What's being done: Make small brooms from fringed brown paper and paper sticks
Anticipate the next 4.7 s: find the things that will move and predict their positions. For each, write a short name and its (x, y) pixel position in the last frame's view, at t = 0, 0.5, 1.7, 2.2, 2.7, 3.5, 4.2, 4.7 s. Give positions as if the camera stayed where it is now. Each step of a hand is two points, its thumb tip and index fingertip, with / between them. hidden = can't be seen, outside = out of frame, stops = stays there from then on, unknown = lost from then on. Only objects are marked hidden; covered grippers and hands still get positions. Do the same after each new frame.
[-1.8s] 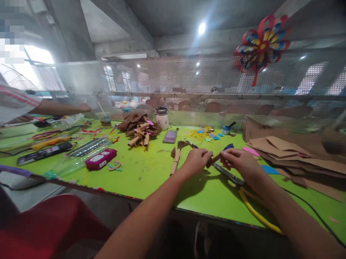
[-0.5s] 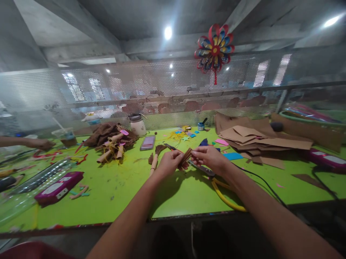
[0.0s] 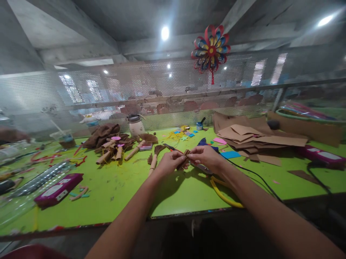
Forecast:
pleated brown paper piece: (184, 158) (181, 158) (183, 156) (184, 155) (182, 155) (179, 150) (181, 156) (188, 151)
left hand: (188, 157)/(187, 161) (182, 151)/(179, 156) (181, 149)/(179, 155) (180, 148)/(178, 153) (177, 149)/(176, 154) (173, 146)/(173, 149) (175, 147)/(174, 152) (181, 151)/(180, 154)
right hand: (188, 157)/(189, 157) (188, 162)/(185, 154) (189, 164)/(188, 161) (186, 165)/(187, 165) (190, 159)/(192, 159) (183, 159)/(184, 163) (181, 159)/(185, 168) (194, 157)/(197, 165)

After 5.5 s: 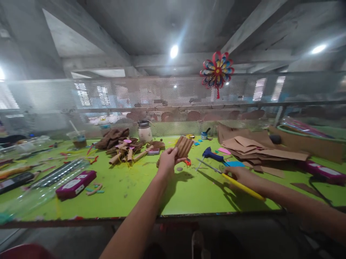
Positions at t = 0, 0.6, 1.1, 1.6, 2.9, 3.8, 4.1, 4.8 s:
scissors with red and yellow handles: (224, 176) (199, 164) stops
left hand: (179, 148)/(178, 151) (174, 147)/(175, 149) (176, 147)/(177, 150) (176, 147)/(176, 150) (183, 149)/(182, 153) (184, 148)/(182, 153) (183, 149)/(182, 153) (186, 150)/(186, 154)
right hand: (231, 185)/(222, 178) (192, 169)/(195, 165) (192, 166)/(195, 165) (193, 167)/(195, 166) (193, 163)/(194, 165) (192, 164)/(192, 165) (192, 164)/(191, 164) (193, 161)/(192, 164)

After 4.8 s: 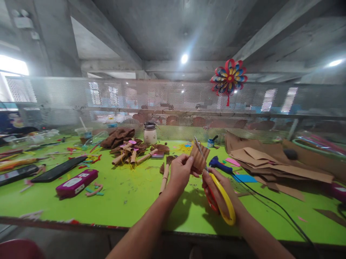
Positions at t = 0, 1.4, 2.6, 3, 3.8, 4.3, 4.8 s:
pleated brown paper piece: (199, 158) (198, 158) (186, 153) (183, 151) (200, 164) (199, 168) (201, 170)
scissors with red and yellow handles: (210, 175) (208, 175) (225, 168) (225, 195) stops
left hand: (195, 158)/(195, 162) (196, 158)/(195, 164) (184, 153)/(183, 155) (182, 152)/(180, 154) (199, 166)/(201, 168) (201, 168)/(203, 173) (200, 172)/(202, 176)
right hand: (203, 172)/(201, 174) (201, 172)/(200, 174) (218, 169)/(221, 168) (230, 200)/(221, 191) (200, 166)/(198, 169) (200, 171)/(202, 174) (201, 167)/(202, 176)

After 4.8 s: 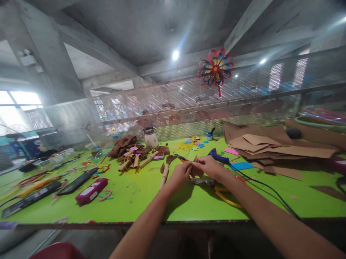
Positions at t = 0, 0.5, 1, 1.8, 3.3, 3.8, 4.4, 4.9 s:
right hand: (192, 163)/(195, 171) (195, 160)/(198, 167) (196, 161)/(198, 164) (192, 163)/(196, 170) (192, 166)/(196, 170) (193, 167)/(196, 170) (193, 165)/(196, 166) (194, 164)/(196, 164)

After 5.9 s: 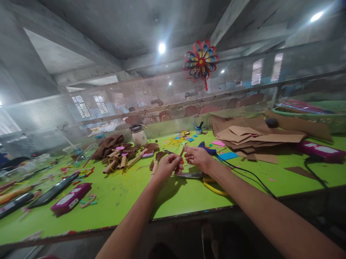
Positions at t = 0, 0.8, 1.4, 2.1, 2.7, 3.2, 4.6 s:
pleated brown paper piece: (181, 155) (183, 154) (178, 163) (189, 151) (185, 157) (185, 158) (184, 153)
small brown paper broom: (155, 165) (155, 165) (155, 165) (155, 165) (155, 165) (149, 180) (161, 139)
left hand: (183, 158)/(181, 163) (183, 161)/(183, 165) (180, 163)/(180, 167) (154, 151)/(156, 154) (121, 146)/(122, 150) (151, 180)/(143, 193) (167, 147)/(162, 148)
right hand: (183, 148)/(184, 153) (180, 157)/(183, 161) (179, 162)/(180, 167) (186, 153)/(187, 155) (185, 163)/(185, 164) (184, 164)/(184, 165) (181, 157)/(181, 159)

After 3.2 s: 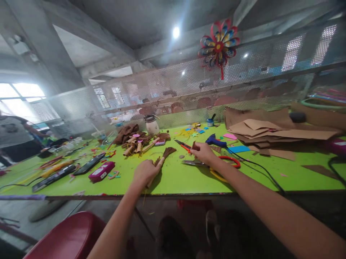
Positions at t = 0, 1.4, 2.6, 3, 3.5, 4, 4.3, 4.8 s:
pleated brown paper piece: (193, 147) (192, 142) (180, 135) (167, 135) (177, 138) (179, 138) (180, 140) (182, 141)
small brown paper broom: (160, 163) (169, 128) (172, 128) (155, 130) (166, 133) (168, 132) (169, 131) (172, 131)
blue hot glue gun: (216, 142) (216, 142) (216, 142) (214, 141) (211, 140) (213, 130) (199, 131) (198, 135)
left hand: (162, 164)/(155, 173) (176, 136)/(172, 137) (181, 139)/(179, 138) (168, 137)/(166, 137) (177, 141)/(175, 142) (178, 142)/(178, 141) (179, 143)/(180, 142) (181, 143)/(184, 141)
right hand: (191, 152)/(191, 153) (188, 146)/(189, 148) (180, 139)/(179, 138) (191, 136)/(191, 139) (210, 148)/(214, 141) (212, 135)/(211, 134) (202, 131)/(198, 135) (198, 139)/(198, 144)

